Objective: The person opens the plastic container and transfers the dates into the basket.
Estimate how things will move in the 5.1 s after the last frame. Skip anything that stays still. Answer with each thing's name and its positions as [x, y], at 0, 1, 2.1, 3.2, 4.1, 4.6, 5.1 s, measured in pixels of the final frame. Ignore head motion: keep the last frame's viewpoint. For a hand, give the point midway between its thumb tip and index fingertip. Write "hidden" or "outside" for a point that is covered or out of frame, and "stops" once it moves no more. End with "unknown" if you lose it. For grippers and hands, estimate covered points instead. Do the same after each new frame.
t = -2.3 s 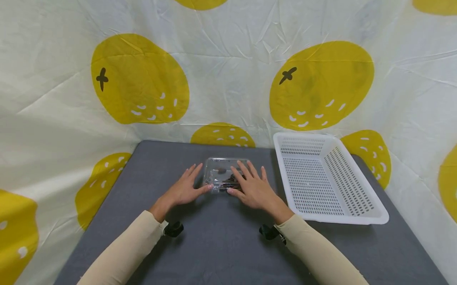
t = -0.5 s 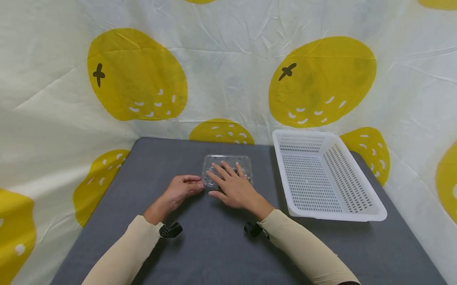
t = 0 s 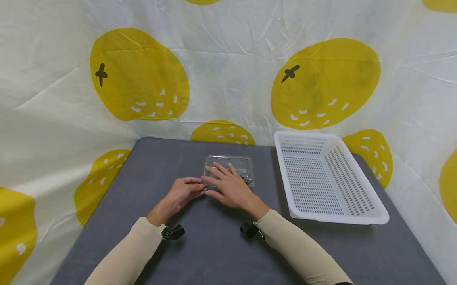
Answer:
clear plastic clamshell container: [228, 172] [230, 170] [230, 169] [231, 165] [230, 163] [230, 163] [227, 167]
left hand: [207, 184] [212, 183] [212, 183] [216, 180] [219, 179] [218, 180] [216, 182]
right hand: [208, 186] [209, 183] [209, 181] [216, 177] [216, 173] [220, 173] [232, 172]

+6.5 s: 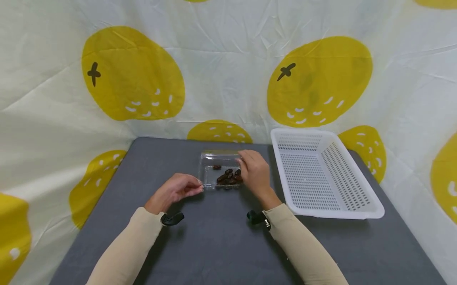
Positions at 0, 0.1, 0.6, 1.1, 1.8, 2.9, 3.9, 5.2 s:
right hand: [241, 154] [242, 153] [249, 146] [250, 147] [251, 147] [248, 157] [250, 158] [253, 155]

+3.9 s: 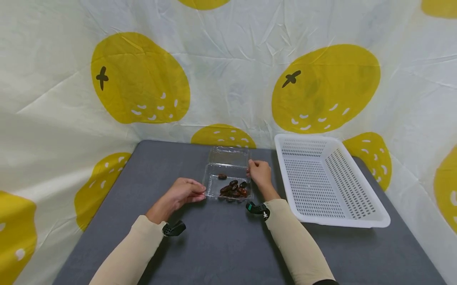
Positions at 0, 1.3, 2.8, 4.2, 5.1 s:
right hand: [254, 163] [257, 160] [229, 177] [225, 196] [222, 189]

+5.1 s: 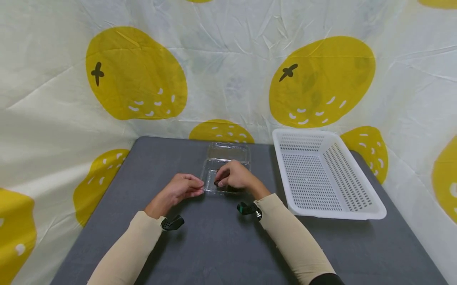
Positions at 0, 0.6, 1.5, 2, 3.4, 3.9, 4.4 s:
dark brown date: hidden [219, 179] [232, 165] [247, 157] [277, 149] [284, 151] [289, 156]
right hand: [221, 184] [222, 178] [236, 166] [251, 157] [283, 149] [290, 151] [295, 156]

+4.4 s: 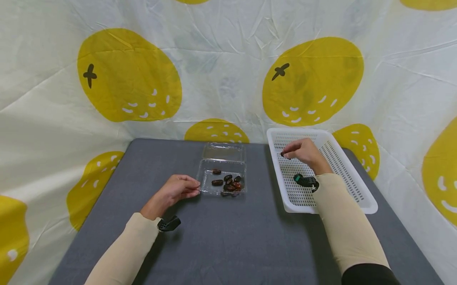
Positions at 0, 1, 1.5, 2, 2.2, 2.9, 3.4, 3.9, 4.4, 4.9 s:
dark brown date: [283, 154] [287, 161] [290, 165] [289, 172] stops
right hand: [289, 154] [294, 161] [297, 165] [296, 164] [295, 161] [281, 152] [273, 148] [260, 149] [245, 153] [231, 166]

